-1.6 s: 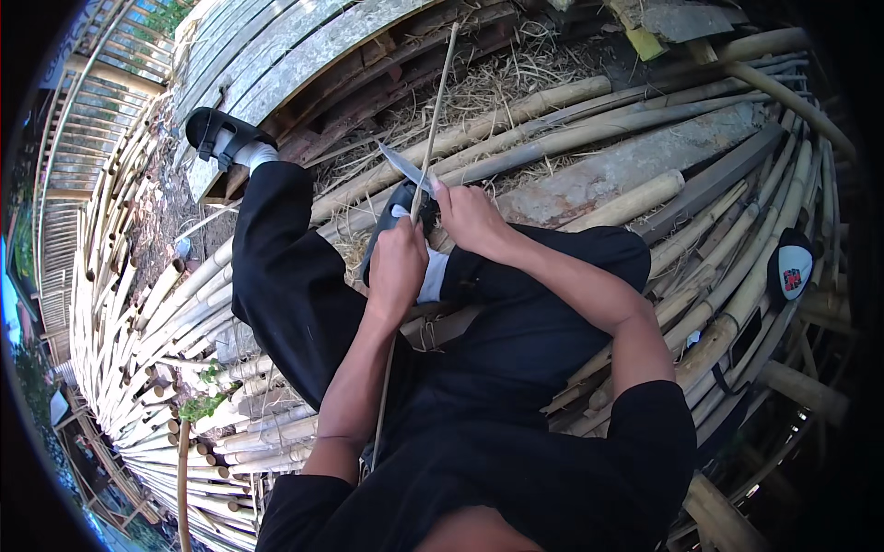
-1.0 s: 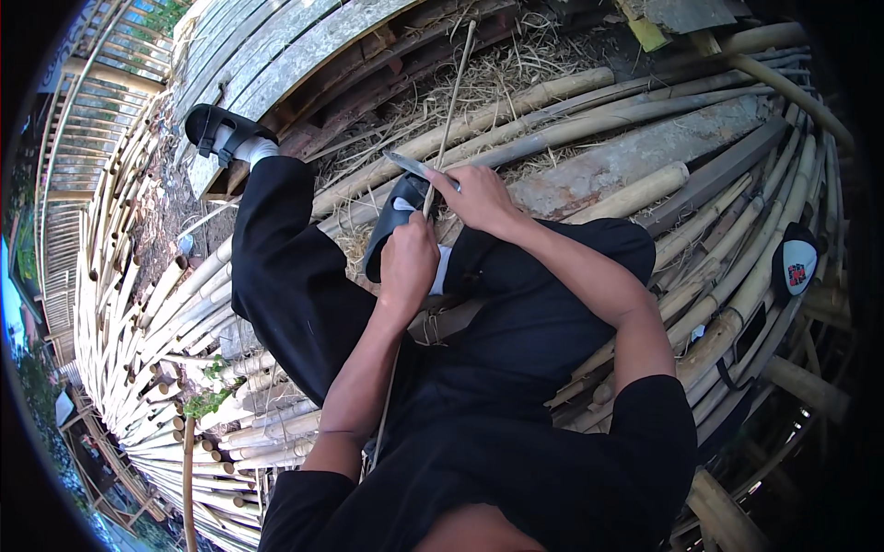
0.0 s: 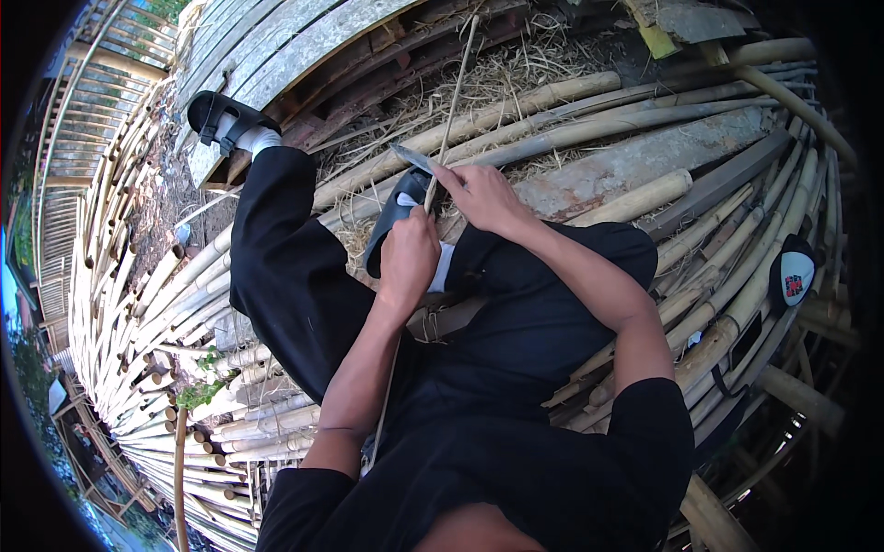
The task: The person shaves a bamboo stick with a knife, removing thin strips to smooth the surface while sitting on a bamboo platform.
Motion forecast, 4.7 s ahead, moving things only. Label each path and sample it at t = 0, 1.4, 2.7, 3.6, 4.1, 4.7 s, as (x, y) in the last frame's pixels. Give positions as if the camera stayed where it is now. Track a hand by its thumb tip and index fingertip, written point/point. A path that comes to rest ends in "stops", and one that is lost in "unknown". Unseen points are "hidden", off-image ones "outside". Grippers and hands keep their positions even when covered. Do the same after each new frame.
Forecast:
knife with black handle: (434, 170) (450, 154) (529, 122) (458, 136) (469, 107) (470, 111)
left hand: (433, 218)/(423, 229) (428, 204)/(422, 214) (446, 206)/(444, 217) (432, 212)/(422, 219) stops
right hand: (434, 172)/(463, 193) (453, 158)/(465, 185) (521, 121)/(513, 123) (469, 135)/(479, 152) (478, 110)/(486, 131) (478, 110)/(488, 136)

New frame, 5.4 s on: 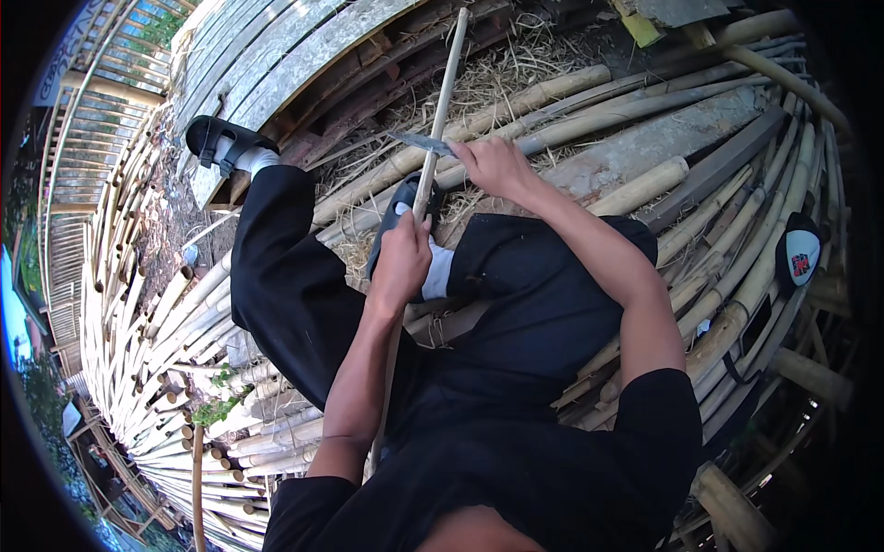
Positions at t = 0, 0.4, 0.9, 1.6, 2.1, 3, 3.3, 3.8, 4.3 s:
knife with black handle: (446, 149) (462, 113) (449, 149) (451, 157) (444, 157) (512, 115) (512, 132) (537, 157) (507, 83)
left hand: (427, 215)/(416, 226) (432, 214)/(418, 225) (422, 215)/(412, 225) (437, 226)/(425, 234) (435, 225)/(424, 238) (446, 215)/(445, 231) (438, 212)/(437, 229) (433, 207)/(436, 225) (414, 203)/(444, 206)
right hand: (453, 136)/(472, 156) (467, 112)/(482, 139) (446, 155)/(462, 155) (439, 156)/(455, 153) (439, 157)/(454, 157) (496, 124)/(511, 116) (497, 137)/(506, 133) (523, 162)/(532, 175) (477, 84)/(489, 111)

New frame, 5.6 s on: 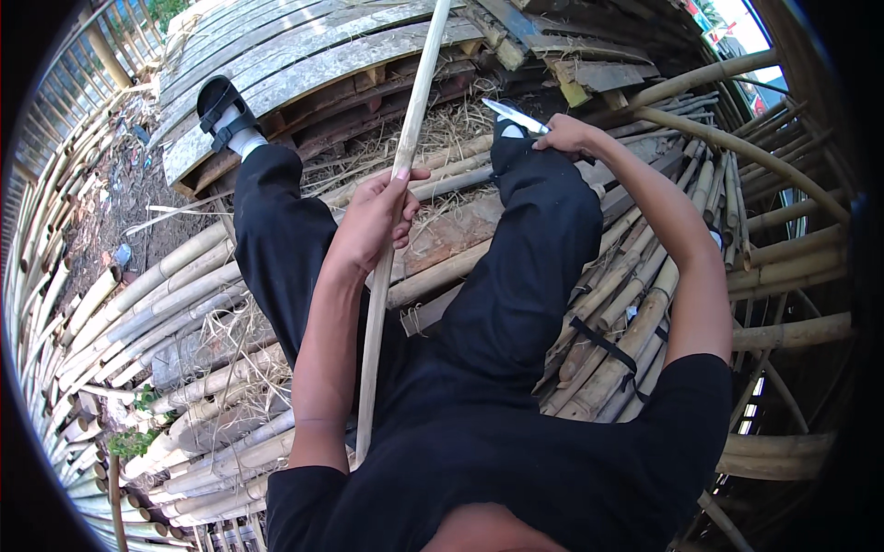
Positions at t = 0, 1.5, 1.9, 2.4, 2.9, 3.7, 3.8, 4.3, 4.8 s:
long thin bamboo strip: (401, 172) (448, 185) (462, 183) (477, 168) (440, 179) (429, 203) (427, 200) (430, 196) (423, 199)
knife with black handle: (539, 128) (518, 75) (536, 80) (529, 80) (488, 108) (452, 148) (449, 142) stops
left hand: (404, 170)/(425, 179) (446, 203)/(451, 222) (458, 220)/(457, 241) (460, 231)/(452, 203) (443, 201)/(457, 208) (438, 217)/(441, 224) (436, 213)/(440, 220) (439, 212)/(438, 209) (431, 217)/(429, 211)
right hand: (530, 137)/(547, 137) (491, 67)/(493, 81) (517, 72)/(512, 83) (519, 69)/(499, 78) (474, 106)/(479, 127) (437, 148)/(444, 162) (434, 144)/(444, 158) stops

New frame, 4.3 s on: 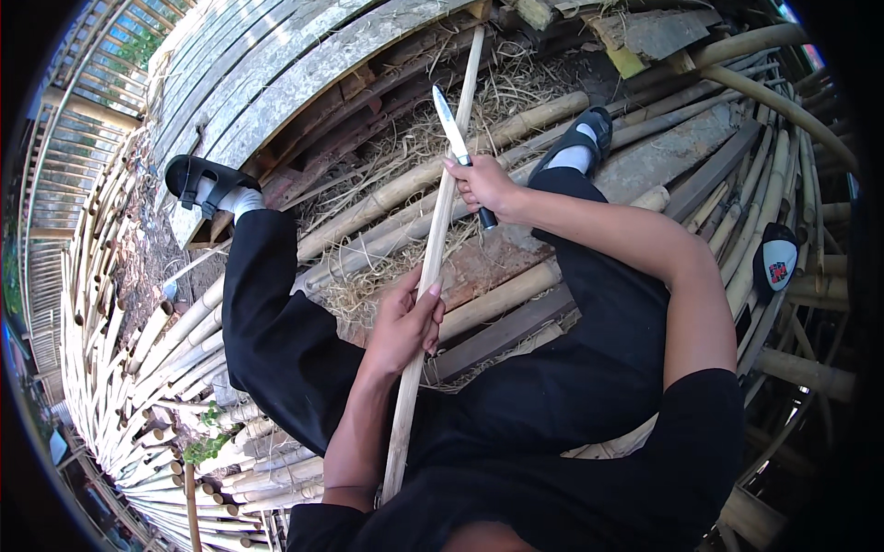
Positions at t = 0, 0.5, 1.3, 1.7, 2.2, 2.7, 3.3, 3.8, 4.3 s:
long thin bamboo strip: (435, 248) (427, 253) (433, 287) (435, 290) (428, 302) (426, 300) (424, 298) (424, 296) (429, 291)
knife with black handle: (463, 156) (458, 157) (475, 143) (454, 236) (477, 267) (478, 205) (484, 196) (489, 226) (463, 190)
left hand: (438, 285)/(444, 268) (432, 288)/(435, 269) (444, 313)/(457, 319) (444, 306)/(461, 313) (437, 310)/(450, 325) (437, 310)/(451, 324) (435, 310)/(446, 326) (434, 308)/(442, 323) (438, 308)/(454, 320)
right hand: (445, 162)/(458, 175) (440, 162)/(455, 176) (464, 151)/(479, 167) (464, 247)/(492, 247) (477, 272)/(488, 264) (489, 216)/(504, 221) (491, 206)/(504, 209) (482, 210)/(496, 203) (476, 198)/(500, 202)

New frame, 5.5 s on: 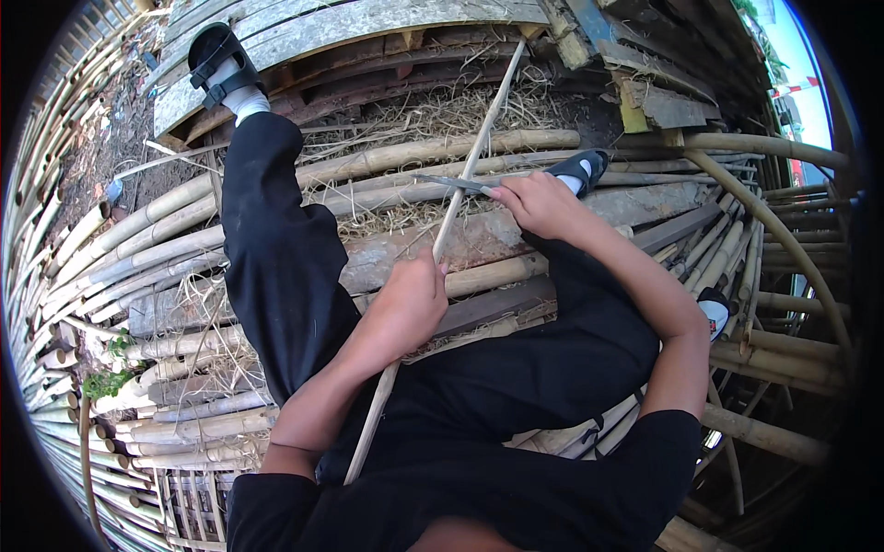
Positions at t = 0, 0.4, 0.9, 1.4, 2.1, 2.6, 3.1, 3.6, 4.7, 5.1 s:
knife with black handle: (485, 189) (497, 174) (525, 143) (534, 154) (510, 156) (513, 166) (472, 210) (468, 206) (478, 195) (527, 133)
right hand: (496, 187)/(514, 198) (507, 181)/(523, 199) (529, 154)/(544, 168) (542, 160)/(547, 176) (514, 161)/(524, 179) (509, 172)/(520, 185) (479, 213)/(490, 219) (472, 191)/(482, 195) (476, 198)/(482, 195) (528, 142)/(530, 160)

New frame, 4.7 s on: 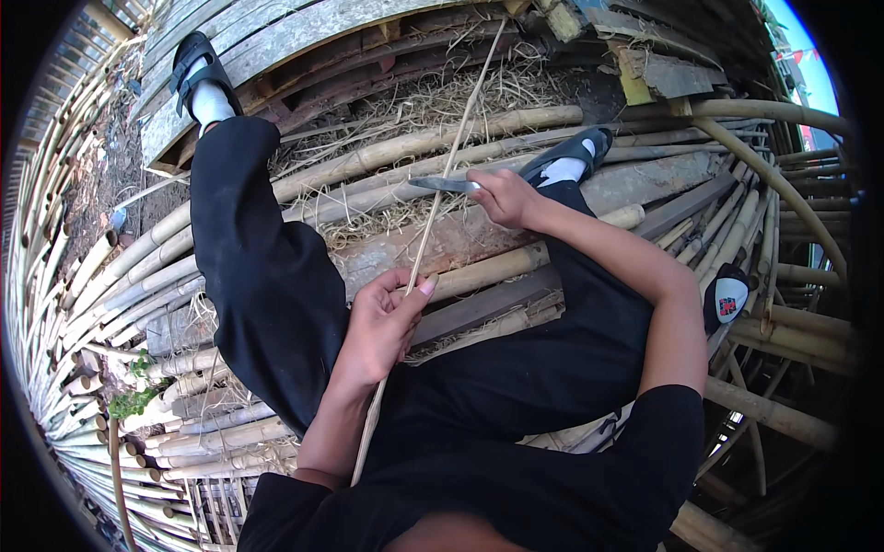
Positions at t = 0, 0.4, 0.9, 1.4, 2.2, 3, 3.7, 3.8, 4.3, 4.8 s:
long thin bamboo strip: (421, 251) (427, 244) (425, 240) (423, 240) (425, 234) (414, 230) (424, 239) (426, 238) (435, 240) (435, 249)
knife with black handle: (471, 188) (520, 114) (515, 109) (503, 99) (484, 139) (454, 174) (469, 176) (477, 171) (477, 171) (485, 171)
left hand: (431, 283)/(431, 292) (430, 279)/(427, 293) (423, 279)/(421, 292) (424, 281)/(423, 288) (410, 275)/(432, 285) (399, 262)/(427, 279) (405, 270)/(429, 286) (410, 268)/(432, 287) (420, 260)/(441, 279) (426, 266)/(444, 286)
right hand: (469, 191)/(476, 187) (522, 124)/(526, 142) (513, 114)/(520, 129) (506, 110)/(512, 123) (492, 139)/(500, 156) (460, 179)/(474, 184) (470, 182)/(483, 185) (473, 181)/(487, 180) (474, 180)/(491, 175) (485, 179)/(501, 175)

